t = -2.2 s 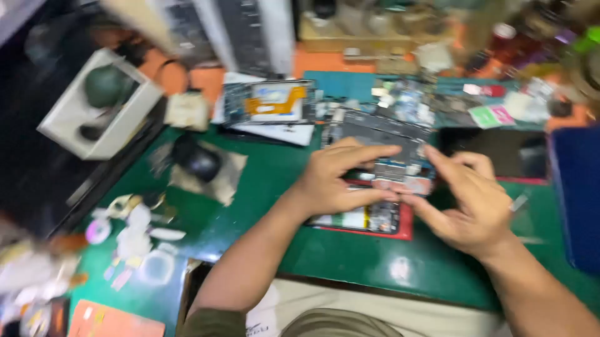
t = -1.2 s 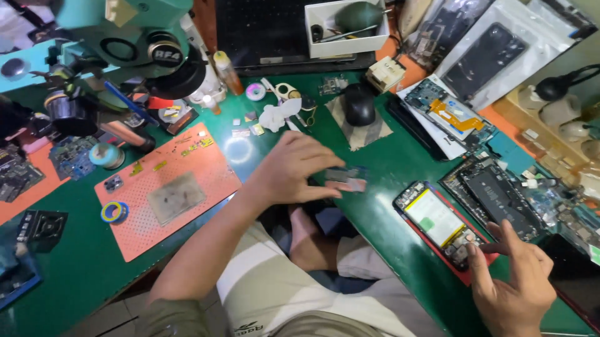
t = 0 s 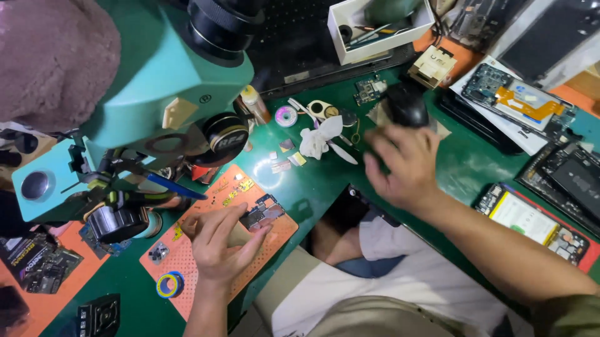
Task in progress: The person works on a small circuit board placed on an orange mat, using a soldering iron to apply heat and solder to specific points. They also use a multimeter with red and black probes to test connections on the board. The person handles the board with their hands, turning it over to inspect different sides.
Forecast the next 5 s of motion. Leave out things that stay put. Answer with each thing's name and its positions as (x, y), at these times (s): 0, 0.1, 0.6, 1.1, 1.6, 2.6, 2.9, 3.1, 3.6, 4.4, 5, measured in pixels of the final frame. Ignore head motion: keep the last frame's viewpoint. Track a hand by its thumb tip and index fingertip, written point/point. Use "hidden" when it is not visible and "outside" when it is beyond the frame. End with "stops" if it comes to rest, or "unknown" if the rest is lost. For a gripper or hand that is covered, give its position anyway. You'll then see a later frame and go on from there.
black computer mouse: (407, 105) (398, 110) (404, 107) (397, 128) stops
left hand: (264, 222)/(246, 205) (267, 223)/(246, 206) (274, 227)/(253, 216) (263, 225)/(244, 210) (264, 227)/(245, 210) (269, 228)/(247, 215) (269, 227)/(247, 215) (270, 228)/(249, 213) stops
right hand: (365, 155)/(368, 136) (384, 128)/(397, 103) (393, 127)/(410, 94) (390, 145)/(397, 115) (390, 148)/(391, 123) (390, 153)/(392, 118) (389, 151)/(395, 116) (391, 151)/(396, 116) (392, 152)/(394, 120) (390, 152)/(388, 123) (389, 149)/(388, 123)

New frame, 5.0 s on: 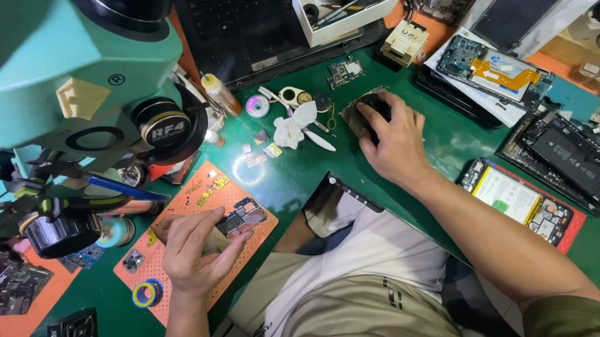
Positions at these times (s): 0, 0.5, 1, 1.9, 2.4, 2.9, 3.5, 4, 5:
black computer mouse: (373, 114) (372, 115) (363, 120) stops

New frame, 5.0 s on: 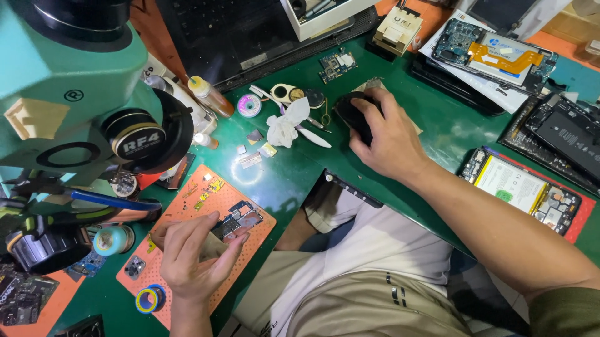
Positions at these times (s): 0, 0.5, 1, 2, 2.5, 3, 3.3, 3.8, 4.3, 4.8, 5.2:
small phone circuit board: (236, 222) (218, 226) (219, 221) (190, 273) (197, 267) (195, 256) (193, 258) (198, 251) stops
green-handled soldering iron: hidden hidden hidden hidden hidden hidden (258, 265) (238, 267) (245, 259) (234, 267) (232, 266)
left hand: (237, 228)/(215, 218) (222, 241)/(192, 219) (223, 237)/(184, 219) (189, 292)/(182, 262) (195, 288)/(186, 264) (200, 273)/(183, 253) (193, 276)/(179, 258) (196, 267)/(184, 267) (193, 263)/(193, 261) (186, 261)/(187, 265) (188, 260)/(187, 262)

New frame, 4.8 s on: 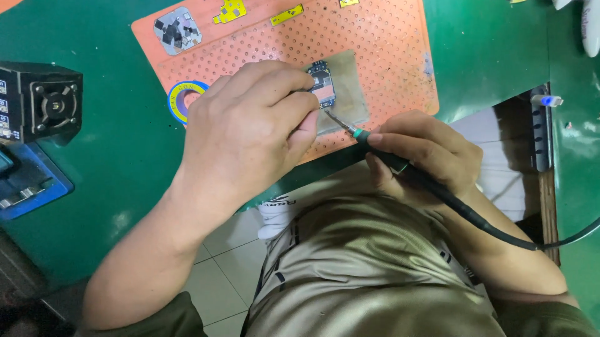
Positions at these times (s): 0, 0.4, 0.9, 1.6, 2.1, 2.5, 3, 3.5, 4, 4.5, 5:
small phone circuit board: (320, 86) (321, 85) (321, 85) (321, 86) (321, 85) (319, 85) (320, 84) (302, 93) stops
green-handled soldering iron: (389, 156) (386, 153) (386, 150) (385, 149) (385, 147) (389, 149) (388, 150) (424, 138) (419, 146) (403, 150) (392, 147)
blue and yellow solder spool: (187, 102) (187, 102) (187, 102) (187, 102) (187, 102) (187, 102) (187, 102) (187, 102) (198, 105) (160, 95) (112, 82)
left hand: (310, 97)/(306, 104) (315, 99)/(309, 101) (321, 96)/(310, 99) (322, 96)/(311, 101) (321, 94)/(309, 101) (315, 96)/(308, 101) (296, 101)/(296, 104) (233, 129)/(182, 141) (221, 131)/(191, 88) (247, 117)/(226, 71) (279, 104)/(274, 72)
right hand: (370, 155)/(374, 140) (366, 147)/(366, 135) (366, 144)/(367, 134) (367, 146)/(368, 134) (367, 144)/(367, 133) (371, 143)/(372, 131) (373, 145)/(376, 130) (405, 139)/(413, 120) (397, 143)/(404, 128) (388, 153)/(392, 134) (373, 153)/(380, 133)

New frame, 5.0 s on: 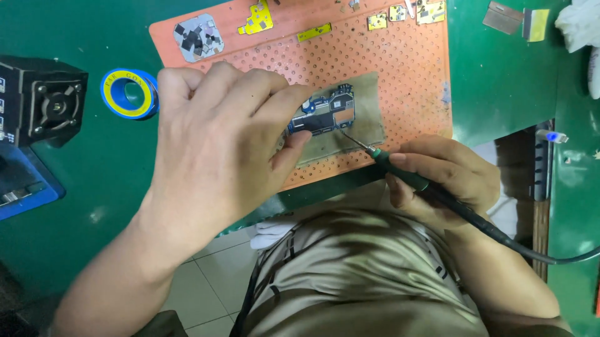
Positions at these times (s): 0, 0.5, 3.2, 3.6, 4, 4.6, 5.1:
green-handled soldering iron: (409, 175) (405, 173) (374, 216) (478, 166) (463, 169) (475, 168) (465, 181)
left hand: (301, 125)/(302, 94) (299, 123)/(300, 94) (102, 12)/(92, 76) (250, 89)/(248, 94) (256, 90)/(257, 94) (263, 96)/(263, 96) (269, 105)/(266, 110)
right hand: (390, 180)/(398, 160) (386, 177)/(395, 158) (369, 227)/(379, 210) (468, 167)/(488, 151) (446, 161)/(459, 152) (457, 162)/(474, 146) (450, 166)/(458, 161)

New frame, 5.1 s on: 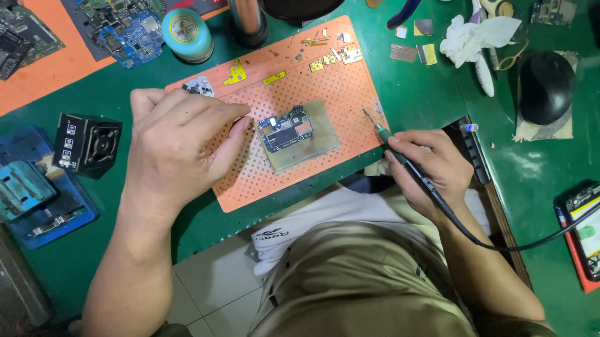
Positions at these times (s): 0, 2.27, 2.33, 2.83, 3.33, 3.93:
left hand: (246, 114)/(245, 116) (233, 135)/(237, 125) (234, 132)/(240, 119) (270, 159)/(266, 108) (265, 157)/(271, 95) (286, 160)/(285, 91)

